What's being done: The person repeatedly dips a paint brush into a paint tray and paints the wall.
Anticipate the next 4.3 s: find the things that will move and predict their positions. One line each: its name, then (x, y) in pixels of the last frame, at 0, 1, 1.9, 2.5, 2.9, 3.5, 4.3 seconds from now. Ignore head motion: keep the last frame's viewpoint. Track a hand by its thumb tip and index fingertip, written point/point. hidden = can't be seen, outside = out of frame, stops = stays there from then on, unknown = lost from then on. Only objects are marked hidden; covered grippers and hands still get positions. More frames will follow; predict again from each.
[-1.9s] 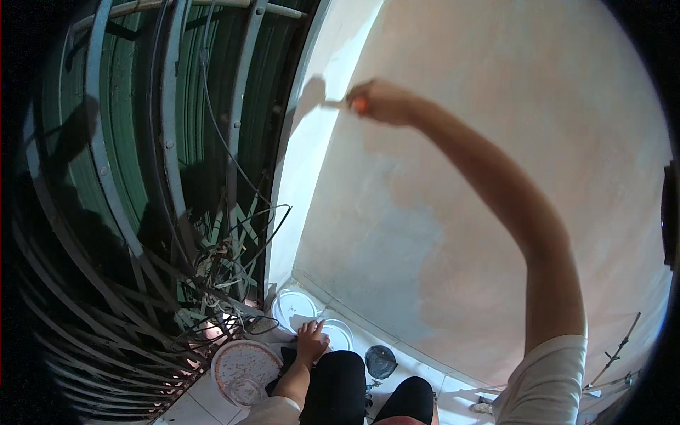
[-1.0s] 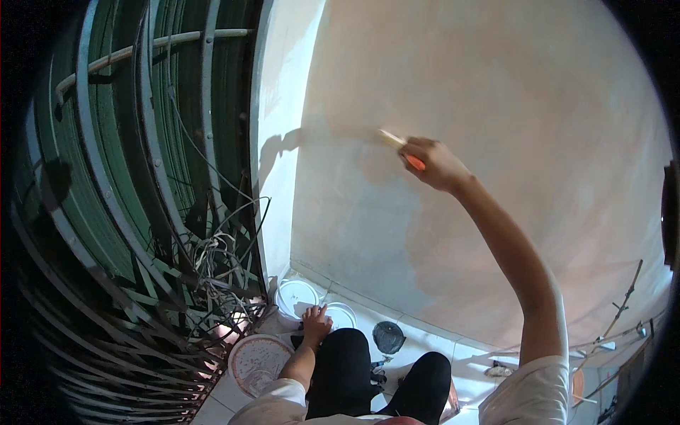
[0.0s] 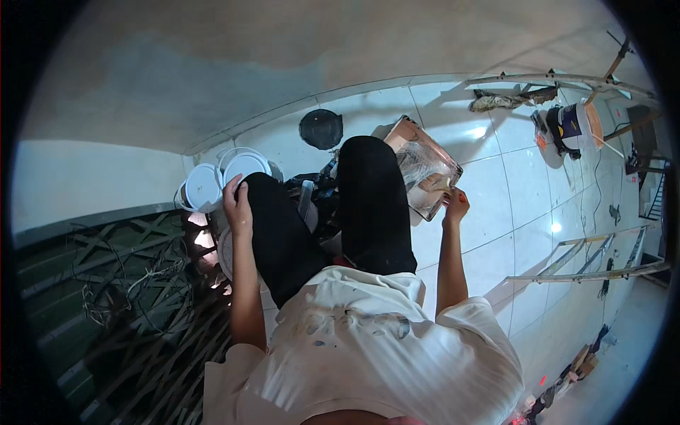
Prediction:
orange-handled paint brush: (443, 187) (406, 166) (442, 186) (250, 25) (105, 57) (156, 77) (264, 84)
left hand: (243, 184)/(241, 176) (241, 190)/(235, 185) (251, 180)/(245, 177) (251, 173)/(244, 170) (251, 172)/(246, 170) (252, 170)/(248, 168) (249, 179)/(245, 176)
right hand: (454, 188)/(450, 187) (410, 167)/(410, 166) (456, 186)/(451, 184) (267, 36)/(260, 25) (116, 56)/(110, 54) (167, 73)/(165, 73) (279, 99)/(274, 95)

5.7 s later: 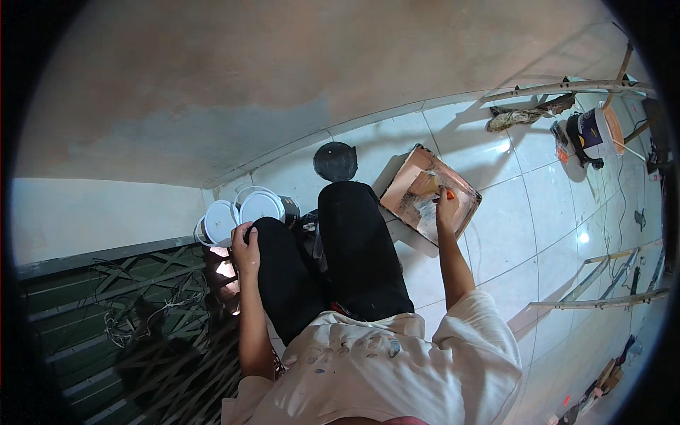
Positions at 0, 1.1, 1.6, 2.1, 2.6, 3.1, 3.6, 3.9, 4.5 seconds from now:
orange-handled paint brush: (437, 188) (437, 200) (437, 204) (457, 201) (451, 195) (453, 207) (472, 203) (480, 148) (117, 153)
left hand: (253, 230)/(250, 225) (257, 251)/(254, 245) (274, 300)/(271, 291) (280, 287)/(280, 275) (313, 221)/(311, 205) (247, 261)/(250, 254) (277, 280)/(282, 275) (257, 266)/(261, 259) (309, 182)/(314, 175)
right hand: (443, 186)/(438, 186) (444, 198)/(438, 200) (448, 204)/(443, 202) (462, 198)/(459, 200) (460, 194)/(459, 194) (450, 206)/(447, 208) (481, 197)/(477, 200) (492, 146)/(485, 145) (123, 148)/(116, 141)

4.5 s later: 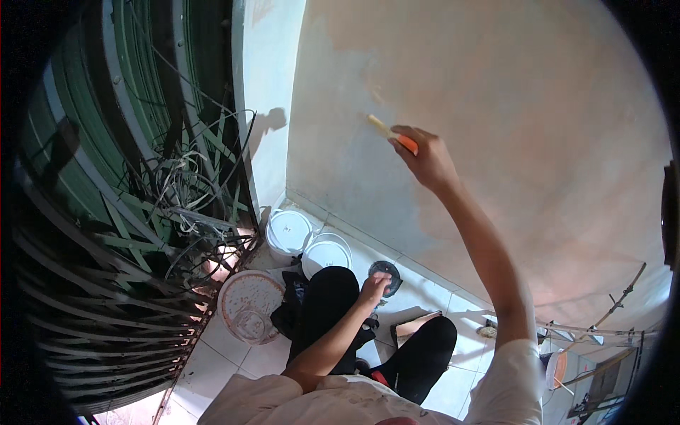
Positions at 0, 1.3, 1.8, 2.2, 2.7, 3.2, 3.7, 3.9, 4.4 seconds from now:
orange-handled paint brush: (391, 134) (408, 14) (376, 95) (375, 35) (381, 39) (347, 121) (459, 304) (438, 363) (417, 359)
left hand: (388, 279)/(389, 277) (392, 271)/(395, 273) (392, 267)/(392, 268) (392, 270)/(392, 272) (387, 269)/(388, 270) (380, 268)/(380, 269) (374, 283)/(375, 285) (375, 287)/(377, 288) (348, 282)/(351, 277)
right hand: (403, 143)/(403, 131) (406, 40)/(398, 27) (376, 97)/(376, 92) (374, 60)/(363, 49) (376, 38)/(377, 30) (336, 138)/(338, 134) (465, 305)/(462, 305) (448, 363)/(442, 362) (426, 363)/(420, 360)

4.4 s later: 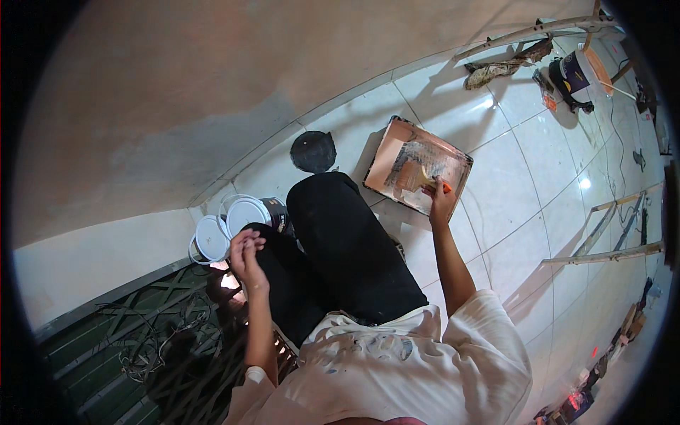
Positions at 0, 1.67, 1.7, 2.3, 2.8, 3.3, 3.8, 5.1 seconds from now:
orange-handled paint brush: (427, 182) (452, 173) (446, 179) (456, 172) (349, 23) (112, 162) (175, 161) (71, 152)
right hand: (440, 178)/(432, 178) (475, 166)/(470, 168) (468, 171)/(463, 173) (470, 169)/(465, 169) (378, 25)/(372, 22) (113, 160)/(107, 157) (187, 168)/(185, 168) (96, 161)/(85, 168)

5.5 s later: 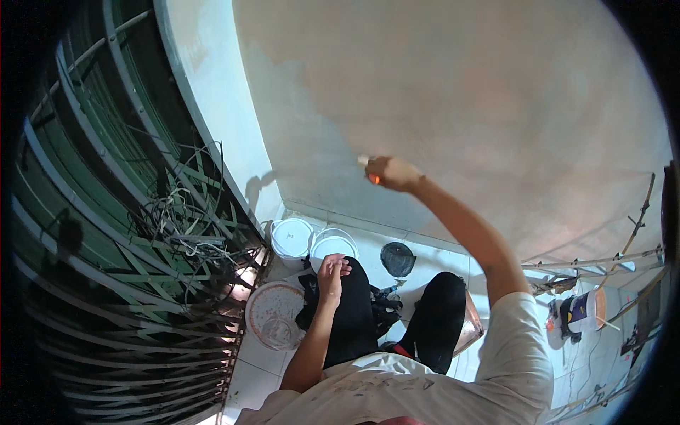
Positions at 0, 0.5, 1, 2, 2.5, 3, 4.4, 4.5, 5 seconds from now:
orange-handled paint brush: (369, 168) (379, 170) (461, 221) (460, 309) (473, 318) (456, 347) (323, 115) (338, 143) (308, 76)
left hand: (338, 261)/(342, 257) (336, 259)/(340, 257) (333, 262)/(336, 259) (324, 262)/(326, 259) (328, 262)/(330, 260) (336, 261)/(338, 259) (349, 259)/(351, 256) (350, 258)/(353, 255) (343, 259)/(346, 257)
right hand: (372, 179)/(371, 174) (376, 194)/(373, 188) (462, 228)/(462, 225) (467, 308)/(463, 309) (480, 319)/(477, 317) (467, 347)/(463, 346) (328, 140)/(322, 134) (335, 171)/(332, 165) (311, 96)/(310, 91)

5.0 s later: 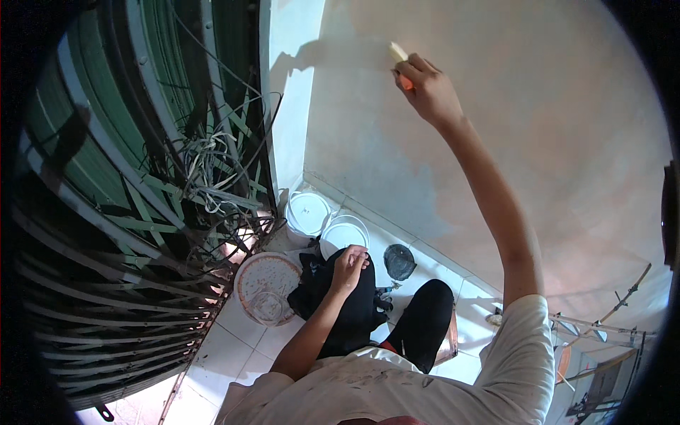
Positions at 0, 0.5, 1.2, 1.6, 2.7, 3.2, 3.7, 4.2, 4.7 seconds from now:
orange-handled paint brush: (402, 66) (379, 145) (431, 206) (445, 356) (426, 332) (438, 352) (444, 347) (463, 339) (478, 129)
left hand: (363, 253)/(365, 252) (364, 256)/(366, 253) (346, 257)/(349, 254) (337, 249)/(338, 246) (350, 247)/(353, 246) (355, 253)/(355, 252) (362, 253)/(363, 252) (358, 250)/(361, 249) (375, 255)/(375, 253)
right hand: (398, 86)/(398, 81) (380, 152)/(380, 149) (428, 219)/(429, 214) (451, 357)/(448, 356) (433, 333)/(429, 332) (445, 354)/(440, 352) (452, 351)/(449, 348) (475, 343)/(470, 341) (492, 135)/(485, 132)

